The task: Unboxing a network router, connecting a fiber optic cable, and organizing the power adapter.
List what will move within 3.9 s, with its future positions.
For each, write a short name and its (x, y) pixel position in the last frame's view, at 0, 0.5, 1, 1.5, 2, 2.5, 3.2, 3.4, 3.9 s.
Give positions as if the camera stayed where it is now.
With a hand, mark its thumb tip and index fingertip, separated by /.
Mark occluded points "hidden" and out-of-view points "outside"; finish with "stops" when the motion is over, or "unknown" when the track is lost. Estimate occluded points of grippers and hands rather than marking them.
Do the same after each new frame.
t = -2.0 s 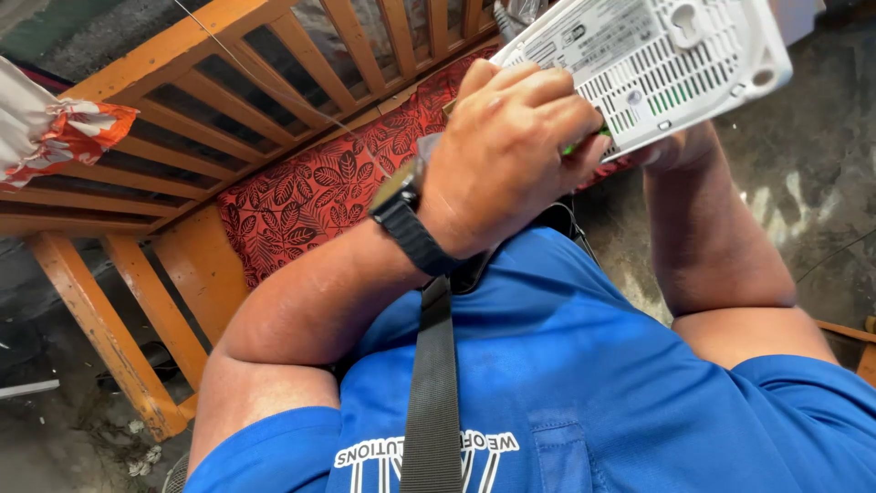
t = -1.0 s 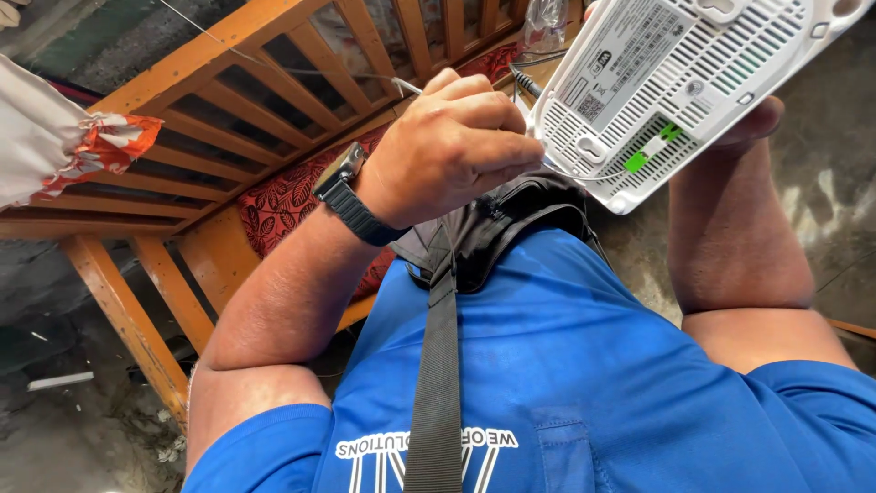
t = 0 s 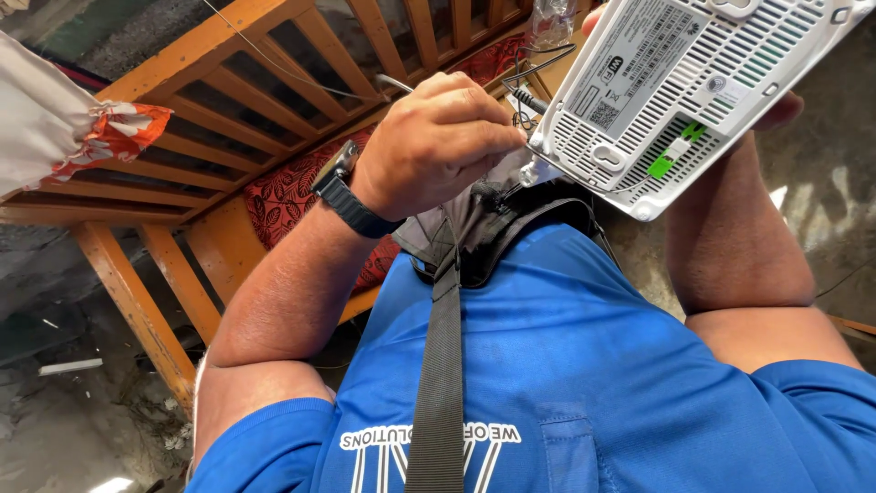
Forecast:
white router with two antennas: (671, 85) (660, 62) (454, 17) (340, 145) (293, 196) (294, 267) (332, 245) (354, 247) (363, 245)
black power adapter: hidden hidden (563, 51) outside outside (343, 103) (305, 185) (276, 178) hidden
thin fiber cable with green connector: (643, 178) (617, 146) hidden hidden hidden hidden hidden hidden hidden
left hand: (508, 152)/(519, 137) (522, 184)/(516, 97) (475, 49)/outside (361, 154)/(327, 154) (293, 208)/(276, 208) (290, 279)/(291, 277) (336, 253)/(341, 255) (353, 256)/(360, 258) (369, 257)/(377, 263)
right hand: (754, 101)/(667, 33) (759, 87)/(660, 19) outside outside outside (310, 100)/(302, 82) (311, 204)/(299, 183) (289, 196)/(262, 170) unknown

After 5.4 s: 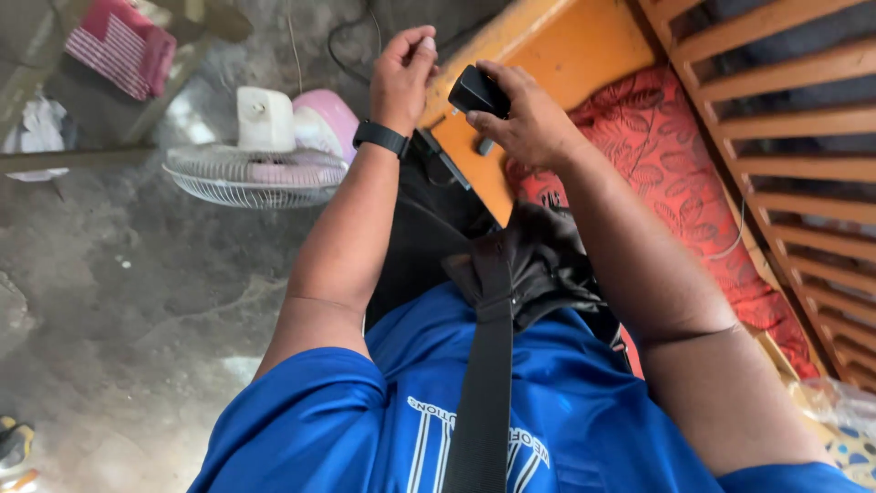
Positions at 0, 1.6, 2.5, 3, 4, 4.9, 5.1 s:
black power adapter: (479, 93) outside outside outside hidden hidden hidden
left hand: (432, 41)/(436, 31) outside outside outside outside (356, 31)/outside (401, 77)/(399, 55)
right hand: (474, 114)/(485, 59) (473, 2)/outside outside outside (618, 148)/(620, 139) (562, 304)/(565, 298) (577, 309)/(576, 304)

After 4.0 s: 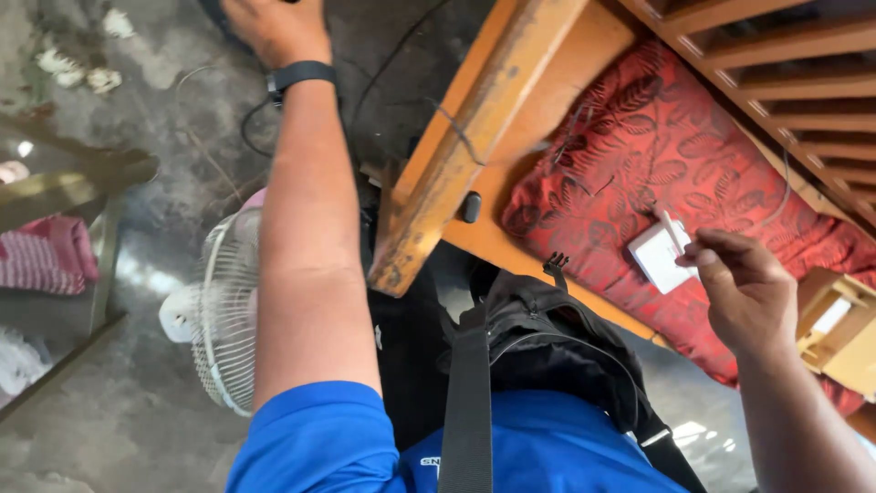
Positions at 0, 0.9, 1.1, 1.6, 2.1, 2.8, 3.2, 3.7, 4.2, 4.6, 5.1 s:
white router with two antennas: (665, 255) (665, 255) (665, 255) (665, 255) (665, 255) (638, 226) (657, 216) (679, 220) (684, 223) (686, 225) (700, 217)
left hand: outside (313, 215)/(269, 189) (397, 272)/(383, 245) (733, 470)/(733, 426) (716, 428)/(707, 397) (602, 213)/(603, 205) (633, 232)/(638, 225) (646, 224)/(646, 224) (642, 218)/(648, 221) (649, 227)/(656, 220) (640, 177)/(638, 158)
right hand: (700, 255)/(698, 236) (634, 339)/(632, 325) (655, 347)/(650, 335) (799, 481)/(755, 442) outside (638, 250)/(640, 239) (646, 234)/(652, 224) (647, 243)/(664, 237) (632, 239)/(654, 227) (643, 232)/(654, 223) (702, 212)/(701, 207)

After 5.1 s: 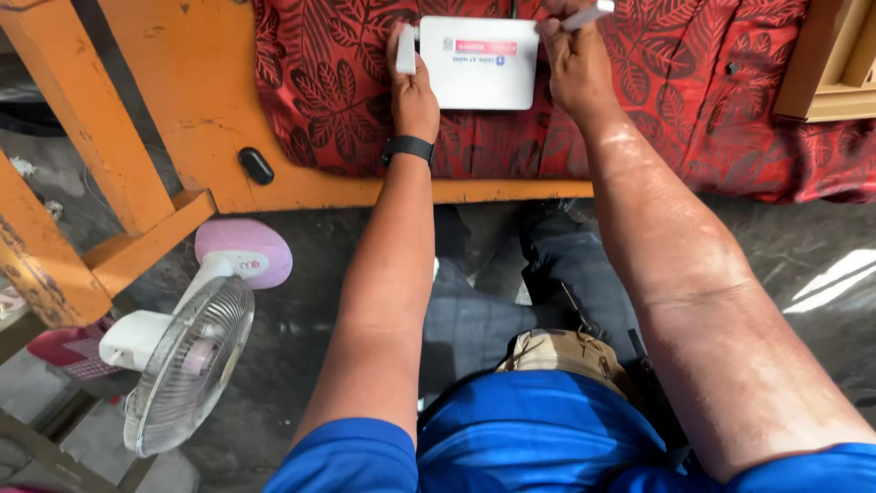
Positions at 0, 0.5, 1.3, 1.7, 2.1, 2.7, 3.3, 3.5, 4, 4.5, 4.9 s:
white router with two antennas: (478, 63) (487, 91) (491, 78) stops
left hand: (415, 55)/(403, 27) (405, 74)/(408, 59) (387, 98)/(369, 98) (470, 214)/(467, 215) (460, 180)/(456, 178) (678, 288)/(667, 270) outside outside outside unknown
right hand: (552, 16)/(557, 3) (575, 7)/(560, 20) (542, 89)/(544, 77) (534, 169)/(535, 165) (585, 237)/(591, 216) (633, 480)/(614, 446) outside outside outside outside unknown

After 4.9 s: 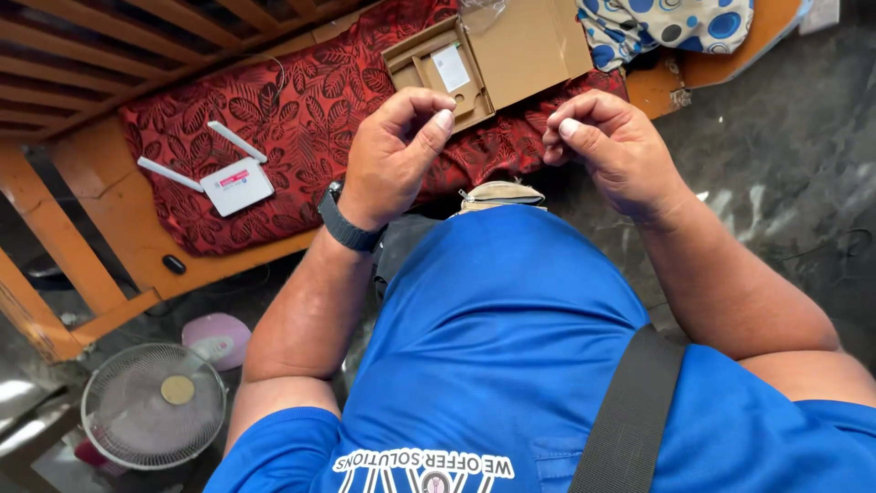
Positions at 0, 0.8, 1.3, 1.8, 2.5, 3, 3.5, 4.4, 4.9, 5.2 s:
cardboard box insert tray: (438, 74) (438, 74) (454, 80) (497, 63) (460, 82) (446, 51) stops
white paper leaflet: (450, 67) (450, 67) (450, 67) (477, 70) (518, 74) (494, 31) (494, 31) (494, 31) hidden hidden
small white sticker label: hidden hidden hidden hidden hidden hidden hidden (405, 117) (339, 150) (308, 146)
left hand: (448, 121)/(452, 112) (484, 96)/(482, 96) (446, 85)/(426, 64) (480, 91)/(481, 72) (449, 84)/(439, 79) (449, 75)/(434, 54) (455, 72)/(446, 58) (405, 116)/(393, 102) (340, 159)/(344, 156) (311, 156)/(313, 152)
right hand: (569, 124)/(558, 122) (489, 85)/(485, 88) (492, 76)/(494, 69) (536, 84)/(525, 97) (540, 73)/(530, 78) unknown

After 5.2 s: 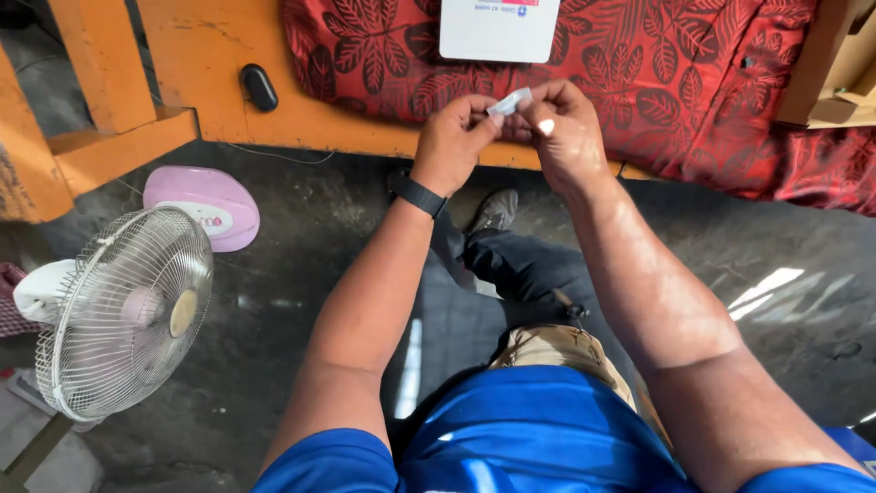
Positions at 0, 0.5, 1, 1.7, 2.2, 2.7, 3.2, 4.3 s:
small white sticker label: (509, 103) (493, 85) (492, 76) (487, 73) (504, 79) (457, 32) (460, 32) (513, 81)
left hand: (501, 123)/(505, 115) (478, 87)/(471, 60) (475, 90)/(469, 52) (486, 88)/(476, 39) (489, 93)/(480, 46) (447, 50)/(425, 4) (452, 50)/(432, 5) (495, 93)/(502, 57)
right hand: (526, 98)/(532, 99) (501, 94)/(501, 70) (496, 85)/(500, 70) (499, 92)/(500, 85) (520, 76)/(524, 74) (549, 78)/(547, 74) (553, 61)/(569, 40) (517, 78)/(538, 31)

